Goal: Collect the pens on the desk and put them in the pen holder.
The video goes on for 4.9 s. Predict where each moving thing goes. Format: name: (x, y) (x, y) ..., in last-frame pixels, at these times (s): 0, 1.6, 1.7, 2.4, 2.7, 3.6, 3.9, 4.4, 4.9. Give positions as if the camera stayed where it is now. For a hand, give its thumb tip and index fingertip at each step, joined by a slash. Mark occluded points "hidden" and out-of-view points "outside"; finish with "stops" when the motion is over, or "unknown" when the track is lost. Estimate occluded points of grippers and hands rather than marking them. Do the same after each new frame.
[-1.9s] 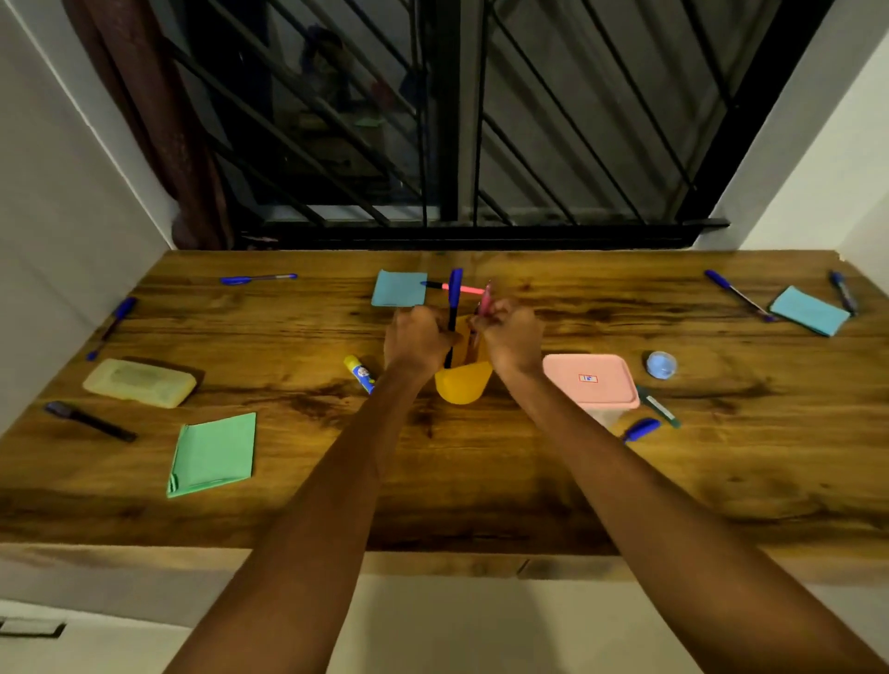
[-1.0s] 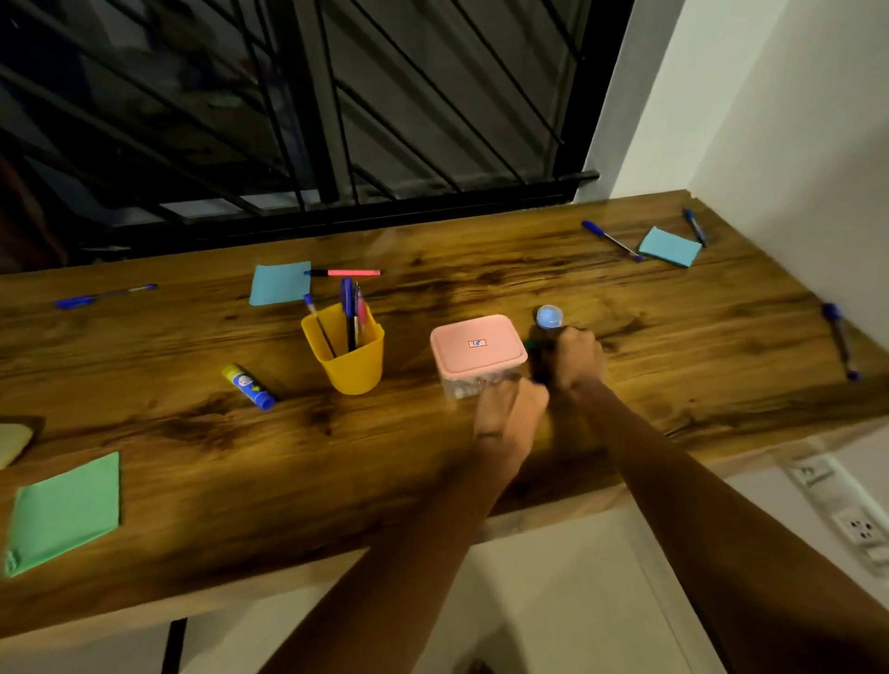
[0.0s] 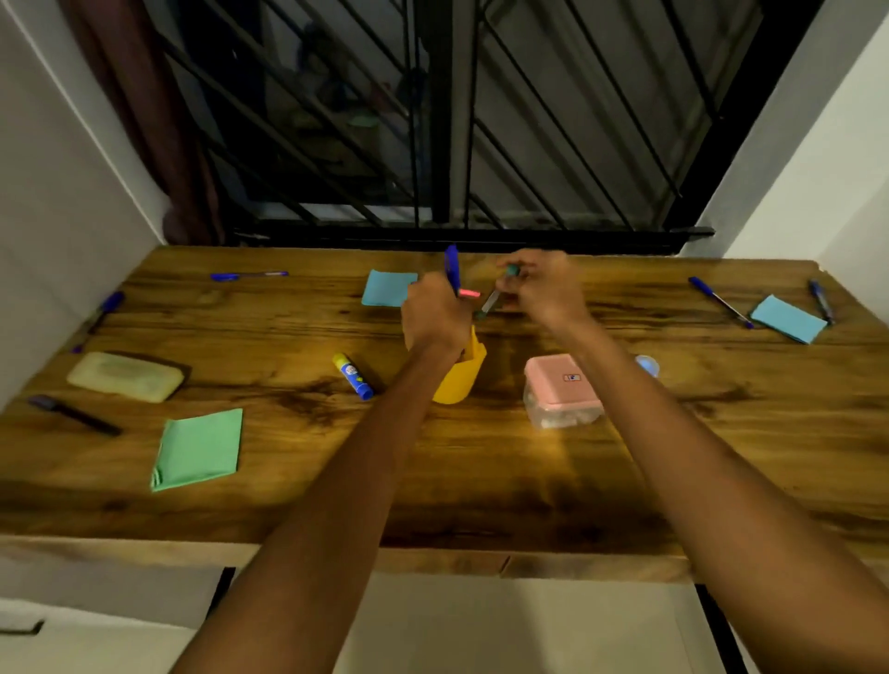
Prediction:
blue-capped clear ballpoint pen: (249, 275) (243, 273) (248, 288) (383, 216) (418, 279) (432, 330) hidden hidden hidden
neon pink pen with dark cap: (467, 293) (441, 286) (436, 286) (435, 231) (470, 250) (457, 337) hidden hidden hidden
black pen with blue-grey cap: (75, 414) (75, 414) (75, 414) (75, 414) (75, 414) (75, 414) (75, 414) (75, 414) (103, 421)
left hand: (462, 294)/(452, 291) (266, 278)/(261, 269) (269, 276)/(262, 264) (394, 195)/(402, 199) (416, 280)/(437, 280) (427, 337)/(446, 326) (391, 327)/(401, 312) (88, 361)/(77, 348) (71, 386)/(34, 374)
right hand: (503, 286)/(498, 267) (428, 289)/(434, 288) (427, 286)/(431, 289) (436, 215)/(426, 198) (474, 236)/(477, 216) (466, 350)/(455, 332) (427, 307)/(415, 293) (147, 315)/(137, 322) (87, 323)/(100, 319)

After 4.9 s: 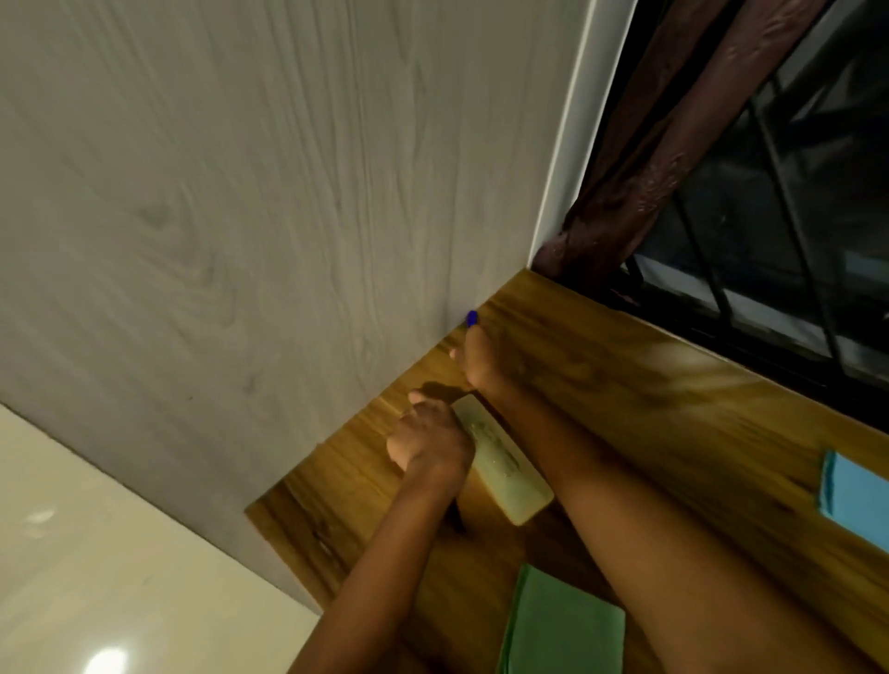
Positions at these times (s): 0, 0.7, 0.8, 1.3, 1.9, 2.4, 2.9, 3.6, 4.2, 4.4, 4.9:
black pen with blue-grey cap: (442, 486) (760, 418) outside outside outside hidden hidden hidden hidden hidden hidden
blue-capped ballpoint pen: (468, 333) (778, 381) outside outside outside hidden hidden hidden hidden hidden hidden
left hand: (436, 431)/(407, 392) (767, 448)/(766, 433) outside outside outside unknown
right hand: (462, 347)/(467, 343) (743, 414)/(742, 399) outside/(876, 417) outside outside unknown

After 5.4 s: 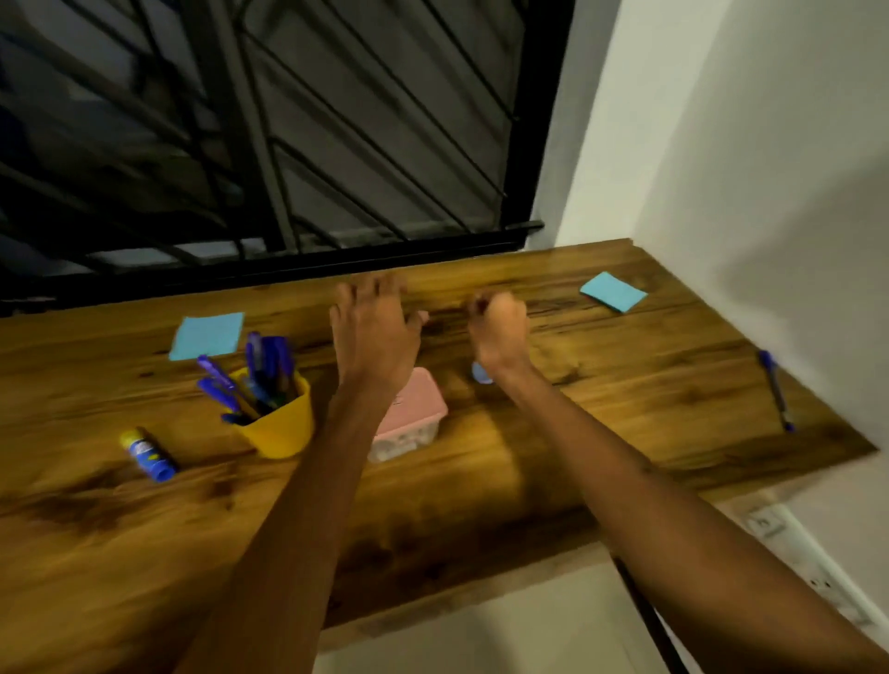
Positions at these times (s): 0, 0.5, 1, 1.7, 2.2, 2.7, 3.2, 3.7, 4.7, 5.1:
yellow pen holder: (274, 420) (274, 420) (274, 420) (274, 420) (274, 420) (271, 408) (253, 430) (268, 420) (573, 268) (803, 337)
blue-capped ballpoint pen: (775, 391) (775, 391) (754, 395) (425, 263) (306, 365) hidden hidden hidden hidden hidden
left hand: (420, 307)/(402, 280) (606, 355)/(584, 318) (590, 352)/(567, 324) (365, 324)/(369, 353) (138, 402)/(147, 391) (151, 399)/(192, 381) (144, 387)/(199, 374) (157, 395)/(216, 381) (375, 277)/(416, 277) (596, 290)/(617, 298)
right hand: (475, 302)/(469, 310) (752, 378)/(774, 364) (761, 402)/(771, 385) (404, 293)/(410, 276) (270, 391)/(286, 381) (226, 440)/(314, 354) (184, 368)/(249, 313) (244, 454)/(323, 370) (516, 293)/(589, 256) (736, 355)/(814, 340)

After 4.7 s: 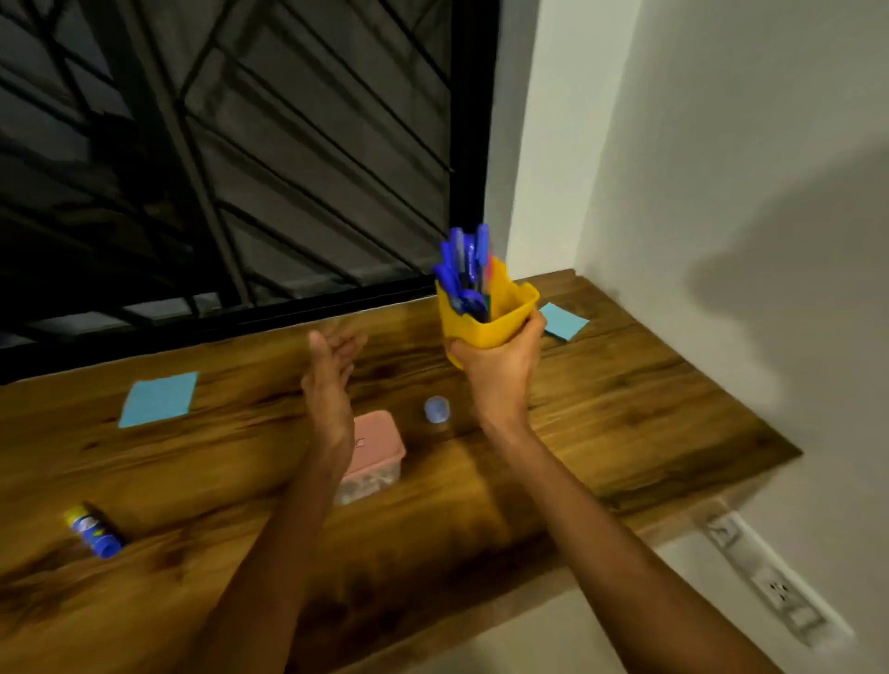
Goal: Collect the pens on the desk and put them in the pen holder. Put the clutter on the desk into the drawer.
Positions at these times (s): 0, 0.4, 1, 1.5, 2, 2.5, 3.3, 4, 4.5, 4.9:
yellow pen holder: (486, 317) (708, 357) (760, 386) (765, 384) (763, 401) hidden hidden hidden hidden hidden
left hand: (311, 335)/(355, 330) (525, 328)/(548, 332) (590, 344)/(595, 345) (605, 334)/(599, 333) (469, 351)/(471, 331) outside outside outside outside outside
right hand: (445, 340)/(510, 300) (659, 376)/(723, 358) (721, 404)/(776, 397) (728, 412)/(766, 416) (561, 382)/(609, 361) (112, 485)/(200, 404) outside outside outside outside

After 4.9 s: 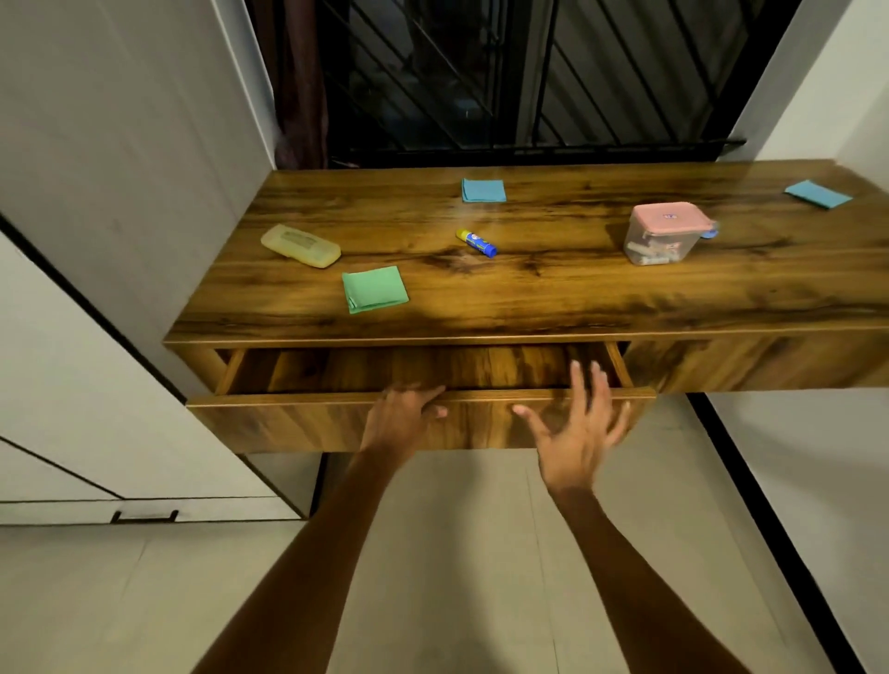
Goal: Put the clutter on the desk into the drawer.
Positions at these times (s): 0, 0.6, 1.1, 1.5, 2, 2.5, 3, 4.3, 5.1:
wooden desk drawer: (421, 413) (428, 460) (427, 477) (429, 471) (445, 457) stops
blue and yellow glue stick: (478, 243) (478, 243) (478, 243) (478, 243) (478, 243) (478, 243) (475, 243) (294, 519) (276, 524)
left hand: (446, 405)/(442, 382) (438, 525)/(443, 498) (438, 606)/(443, 572) (462, 576)/(440, 572) (370, 330)/(363, 324) (337, 234)/(321, 227) (310, 259)/(289, 221) (251, 501)/(249, 448) (268, 468)/(276, 454)
right hand: (518, 404)/(574, 367) (521, 540)/(510, 498) (536, 632)/(514, 559) (526, 624)/(518, 556) (458, 339)/(453, 348) (477, 251)/(461, 215) (480, 241)/(472, 231) (308, 484)/(292, 468) (289, 486)/(287, 507)

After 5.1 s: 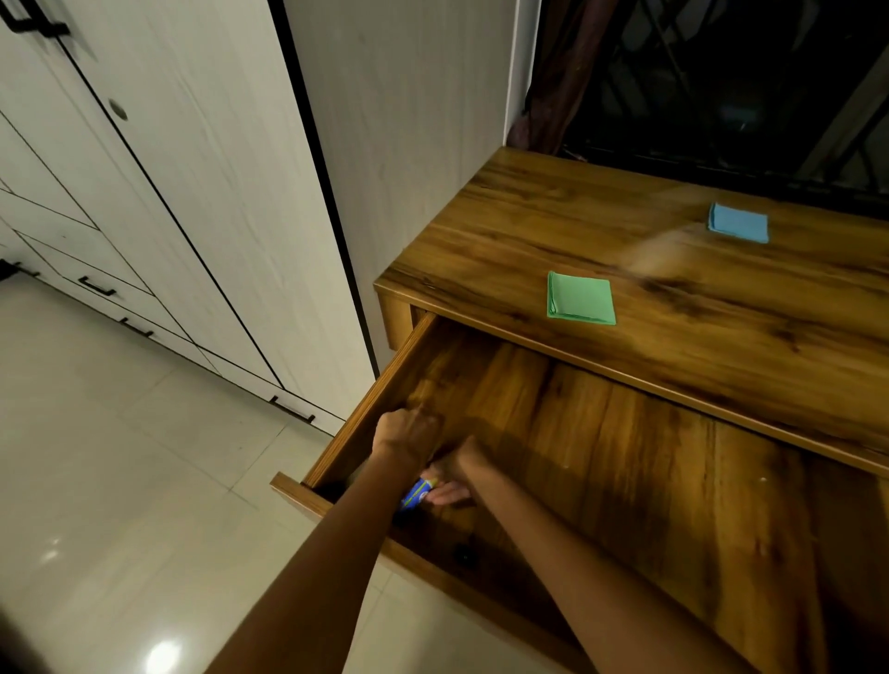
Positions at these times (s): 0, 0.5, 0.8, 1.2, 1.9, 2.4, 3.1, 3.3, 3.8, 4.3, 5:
blue and yellow glue stick: (418, 492) (399, 492) (396, 494) hidden hidden hidden hidden hidden (396, 485) stops
clear box with pink lid: outside outside outside outside outside outside outside outside (549, 439) (474, 490) (470, 458)
small round blue container: outside outside outside outside outside outside outside outside (640, 425) (534, 469) hidden
left hand: (423, 433)/(432, 423) (415, 424)/(418, 412) (429, 411)/(426, 407) (555, 307)/(561, 284) outside outside outside outside (567, 442)/(522, 435) (458, 493)/(446, 478) (496, 497)/(447, 422)
right hand: (433, 458)/(429, 479) (414, 476)/(412, 473) (407, 477)/(411, 461) (580, 321)/(576, 312) outside outside outside outside (624, 419)/(635, 398) (522, 467)/(519, 457) (512, 433)/(510, 427)

